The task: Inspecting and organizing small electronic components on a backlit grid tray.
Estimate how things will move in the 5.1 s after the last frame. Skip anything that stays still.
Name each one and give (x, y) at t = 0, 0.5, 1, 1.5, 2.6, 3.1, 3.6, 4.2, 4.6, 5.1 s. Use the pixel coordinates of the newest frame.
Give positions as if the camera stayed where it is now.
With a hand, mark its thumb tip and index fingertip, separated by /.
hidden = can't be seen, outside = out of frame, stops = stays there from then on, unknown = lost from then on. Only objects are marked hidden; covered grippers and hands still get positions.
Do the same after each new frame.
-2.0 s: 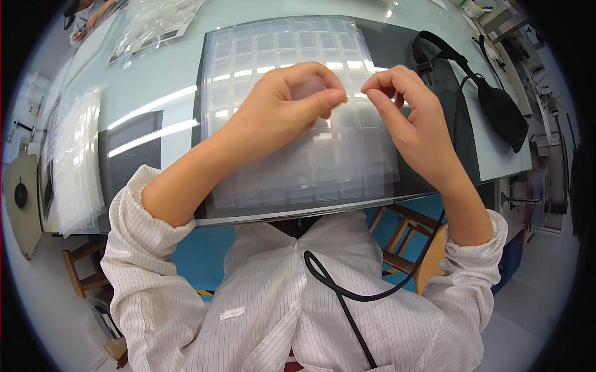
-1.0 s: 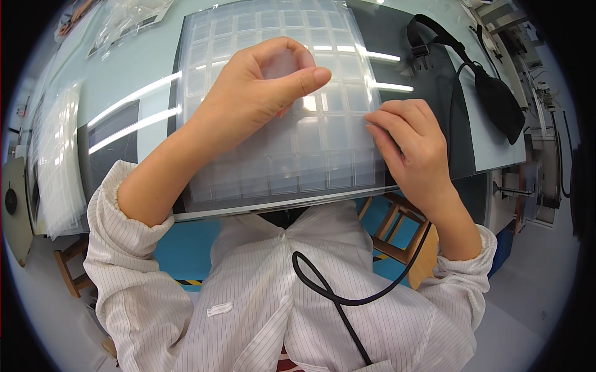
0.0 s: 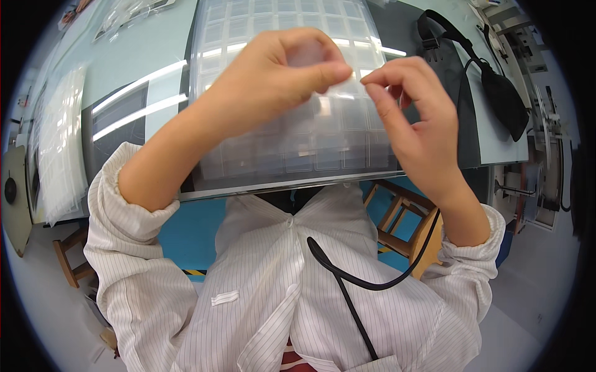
bunch of clear plastic film scraps: (304, 53) (271, 42) (291, 45) (273, 54) (269, 42) (240, 53) (263, 55) (233, 51) (227, 52) (223, 51)
left hand: (352, 75)/(338, 78) (310, 43)/(306, 47) (340, 65)/(322, 59) (281, 31)/(289, 44) (280, 31)/(286, 42) (245, 13)/(256, 35) (305, 62)/(293, 84) (242, 44)/(259, 44) (244, 37)/(255, 46) (227, 27)/(244, 40)
right hand: (371, 96)/(370, 86) (365, 110)/(363, 98) (363, 100)/(361, 89) (340, 109)/(334, 96) (316, 108)/(308, 91) (316, 110)/(307, 97) (312, 70)/(315, 60) (293, 107)/(282, 96) (285, 103)/(278, 95) (265, 101)/(254, 92)

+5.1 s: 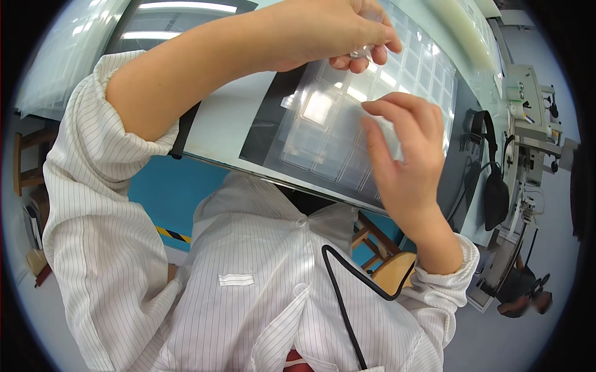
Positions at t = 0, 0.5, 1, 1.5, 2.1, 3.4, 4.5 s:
bunch of clear plastic film scraps: (365, 46) (374, 44) (385, 72) (372, 50) (370, 52) (379, 62) (379, 65)
left hand: (395, 38)/(386, 53) (382, 43)/(389, 60) (442, 84)/(398, 99) (388, 44)/(392, 52) (386, 45)/(391, 52) (415, 62)/(402, 71) (413, 68)/(397, 78)
right hand: (373, 118)/(376, 106) (365, 122)/(368, 114) (425, 92)/(434, 87) (342, 109)/(344, 94) (344, 106)/(339, 92) (330, 146)/(327, 130) (328, 143)/(329, 134)

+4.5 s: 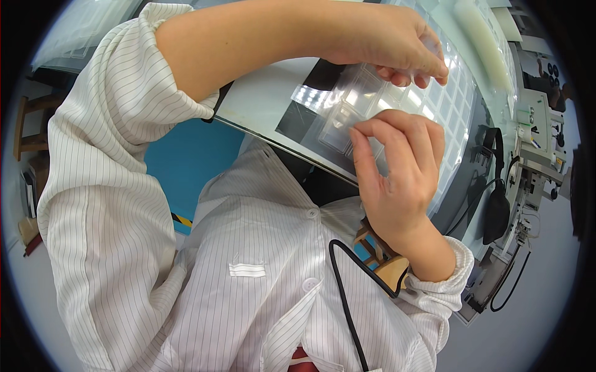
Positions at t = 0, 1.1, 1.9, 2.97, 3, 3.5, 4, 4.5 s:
bunch of clear plastic film scraps: (414, 67) (418, 82) (412, 76) (413, 96) (412, 96) (410, 92) (432, 118) (419, 88)
left hand: (447, 76)/(428, 83) (478, 92)/(438, 101) (447, 79)/(439, 86) (456, 100)/(437, 112) (453, 95)/(437, 109) (452, 96)/(441, 108) (458, 171)/(436, 164) (449, 107)/(440, 115)
right hand: (358, 134)/(364, 124) (443, 114)/(452, 108) (380, 151)/(385, 142) (406, 163)/(413, 152) (396, 165)/(401, 155) (394, 165)/(402, 157) (445, 151)/(453, 143) (409, 176)/(416, 167)

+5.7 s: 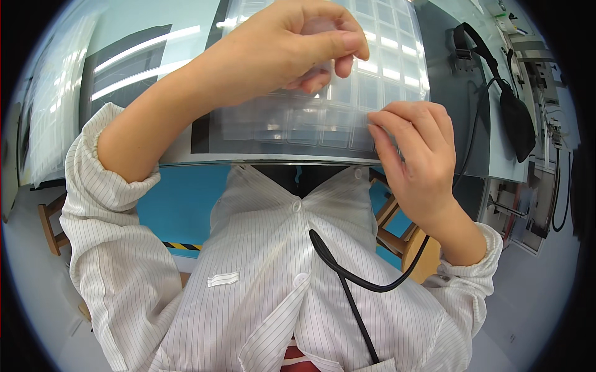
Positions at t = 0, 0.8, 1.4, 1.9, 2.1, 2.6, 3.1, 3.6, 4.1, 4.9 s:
bunch of clear plastic film scraps: (319, 42) (367, 79) (372, 61) (385, 83) (381, 75) (360, 49) (349, 45) (388, 83) hidden hidden
left hand: (354, 39)/(360, 56) (405, 110)/(404, 96) (389, 75)/(400, 84) (426, 134)/(408, 108) (426, 122)/(403, 107) (387, 65)/(389, 73) (375, 77)/(370, 84) (449, 147)/(407, 125) unknown
right hand: (380, 129)/(381, 117) (415, 114)/(419, 101) (401, 136)/(404, 125) (424, 134)/(430, 126) (434, 125)/(436, 113) (418, 138)/(422, 130) (413, 135)/(419, 125) (443, 124)/(447, 119) (466, 122)/(464, 91) (454, 177)/(444, 147)

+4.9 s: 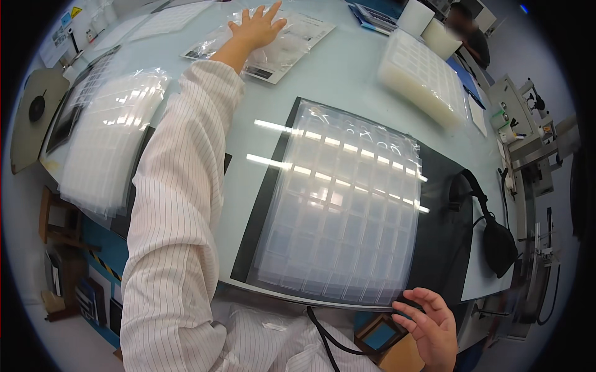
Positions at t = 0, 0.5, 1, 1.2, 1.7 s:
clear plastic grid sheet: (343, 197) (343, 197) (343, 197) (342, 202) (322, 195)
left hand: (286, 19)/(279, 7) (274, 13)/(267, 16) (256, 279)/(239, 269) (262, 268)/(249, 269) (218, 204)/(225, 184)
right hand: (418, 314)/(416, 289) (418, 316)/(412, 290) (410, 318)/(407, 290) (407, 317)/(405, 292) (399, 291)/(395, 277)

